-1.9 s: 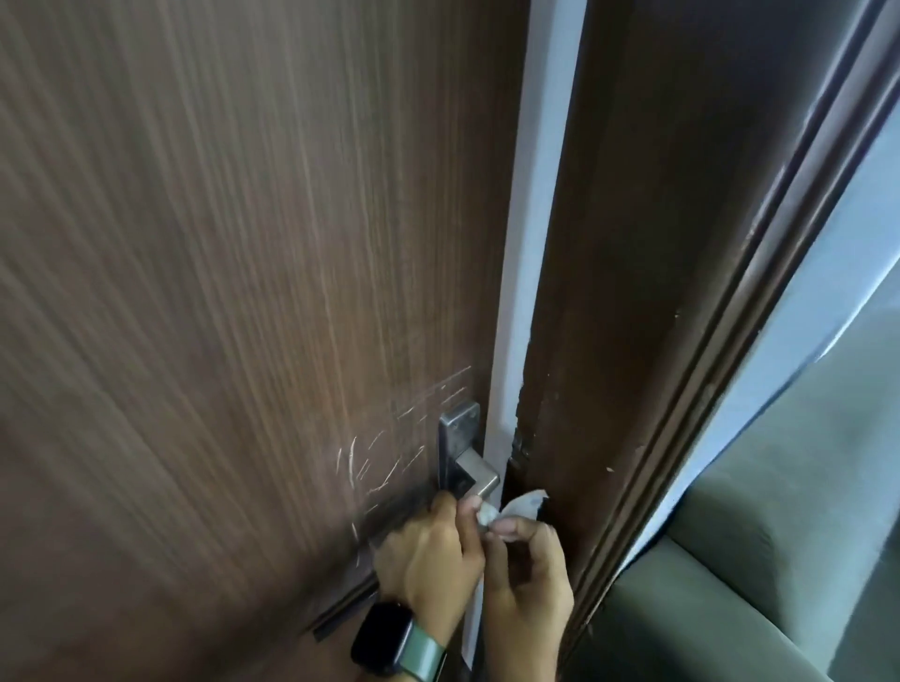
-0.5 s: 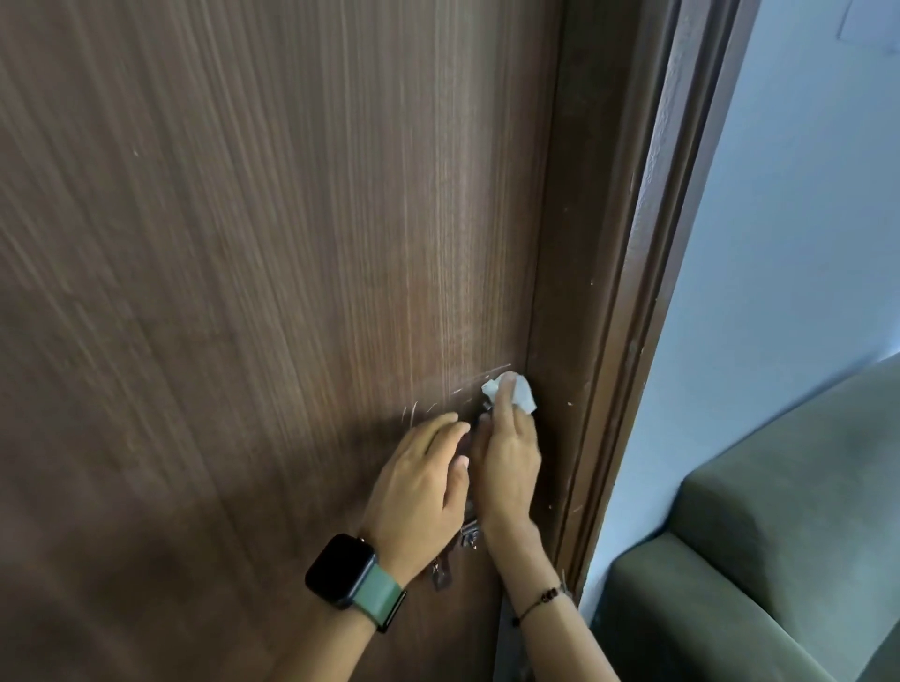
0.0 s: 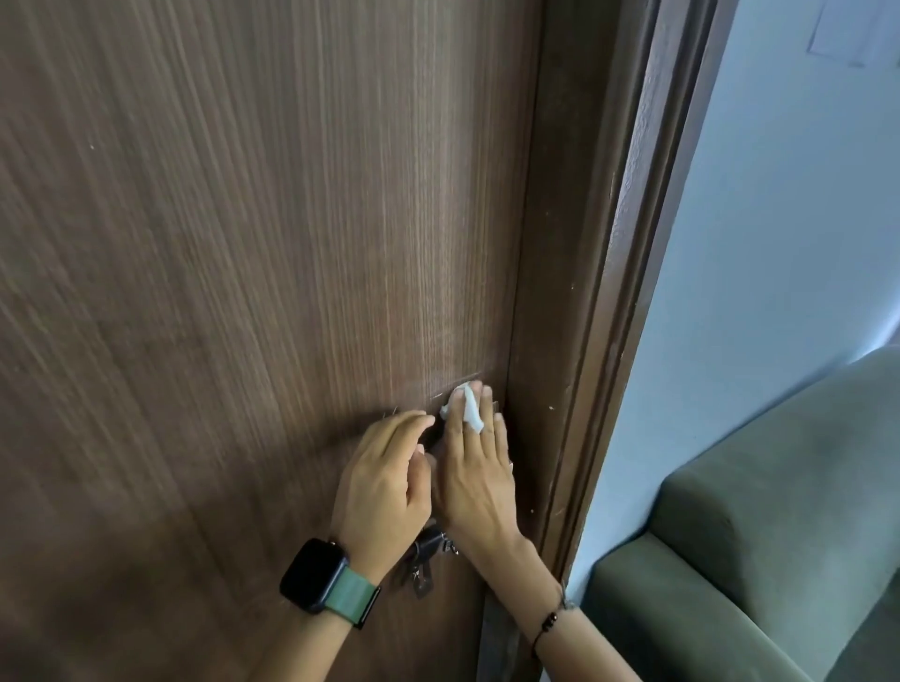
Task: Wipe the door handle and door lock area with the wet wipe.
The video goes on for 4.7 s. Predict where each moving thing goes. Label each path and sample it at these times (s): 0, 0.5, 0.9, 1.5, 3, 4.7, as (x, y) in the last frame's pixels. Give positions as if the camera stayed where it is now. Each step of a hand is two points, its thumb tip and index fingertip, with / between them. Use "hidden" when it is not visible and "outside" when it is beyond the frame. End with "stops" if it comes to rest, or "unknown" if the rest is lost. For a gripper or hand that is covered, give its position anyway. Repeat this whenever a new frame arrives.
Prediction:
white wet wipe: (468, 406) (490, 387) (436, 410) (451, 389) (401, 447) (396, 462)
left hand: (414, 442)/(429, 418) (399, 452)/(411, 425) (382, 479)/(389, 450) (358, 512)/(371, 476) (343, 515)/(364, 474) (345, 518)/(366, 484)
right hand: (428, 446)/(463, 391) (438, 415)/(482, 370) (392, 456)/(428, 396) (408, 432)/(447, 377) (354, 484)/(402, 441) (352, 509)/(384, 474)

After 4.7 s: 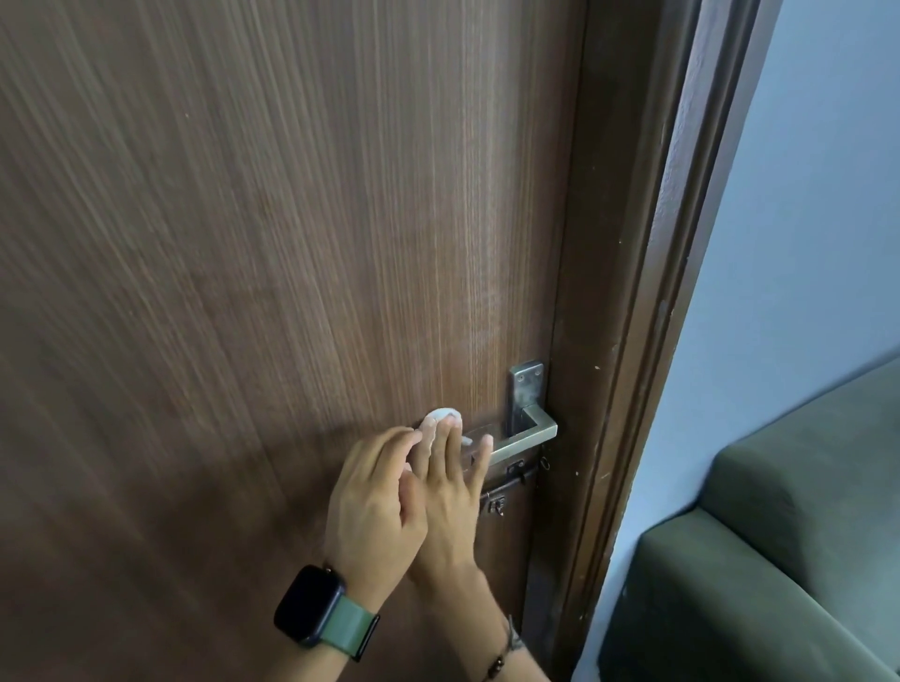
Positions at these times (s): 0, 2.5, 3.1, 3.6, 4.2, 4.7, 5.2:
white wet wipe: (444, 420) hidden hidden (485, 417) (455, 473) (501, 473) (515, 463)

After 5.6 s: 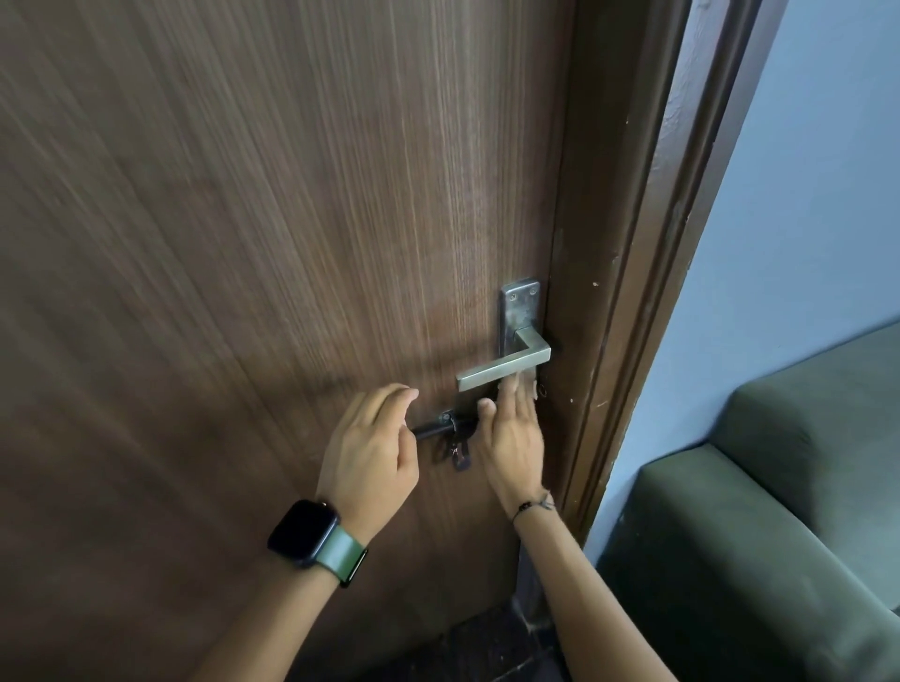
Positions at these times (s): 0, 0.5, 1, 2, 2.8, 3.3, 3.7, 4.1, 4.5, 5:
white wet wipe: (520, 377) (500, 380) (440, 388) (542, 234) (468, 326) (435, 406) (509, 396) (520, 396) (531, 379) (523, 384)
left hand: (395, 422)/(409, 397) (397, 417)/(412, 394) (383, 404)/(399, 383) (366, 376)/(381, 351) (359, 381)/(375, 355) (349, 410)/(366, 384) (347, 409)/(363, 384) (341, 410)/(358, 383) (370, 416)/(386, 393) (383, 414)/(396, 394)
right hand: (490, 396)/(512, 371) (454, 416)/(474, 387) (391, 439)/(413, 388) (507, 273)/(535, 232) (396, 357)/(447, 311) (365, 439)/(409, 391) (439, 415)/(460, 394) (474, 416)/(478, 398) (522, 399)/(514, 379) (513, 401)/(516, 373)

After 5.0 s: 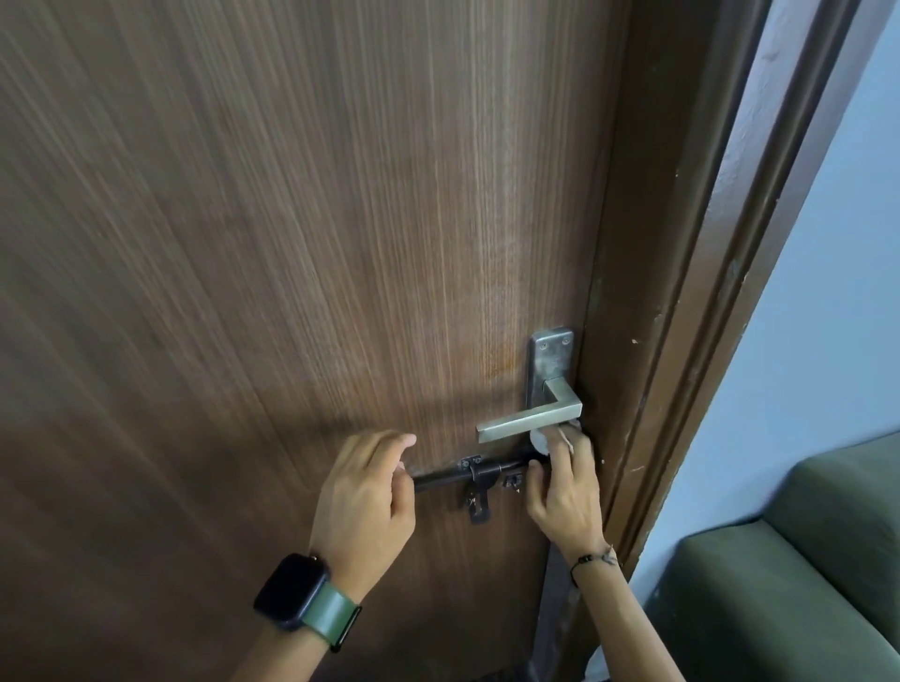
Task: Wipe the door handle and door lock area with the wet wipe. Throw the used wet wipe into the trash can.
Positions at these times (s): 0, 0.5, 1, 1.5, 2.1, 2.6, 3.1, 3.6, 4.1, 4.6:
white wet wipe: (551, 437) (468, 454) (439, 404) (583, 286) (507, 279) (473, 378) (427, 389) (36, 428) hidden hidden
left hand: (395, 464)/(412, 441) (412, 463)/(428, 444) (384, 446)/(402, 420) (392, 398)/(412, 372) (388, 395)/(405, 367) (390, 433)/(406, 401) (397, 389)/(407, 364) outside unknown
right hand: (538, 455)/(544, 425) (430, 489)/(423, 458) (396, 430)/(408, 379) (563, 320)/(566, 263) (486, 300)/(471, 261) (482, 392)/(460, 375) (436, 415)/(409, 357) (108, 422)/(37, 397) unknown

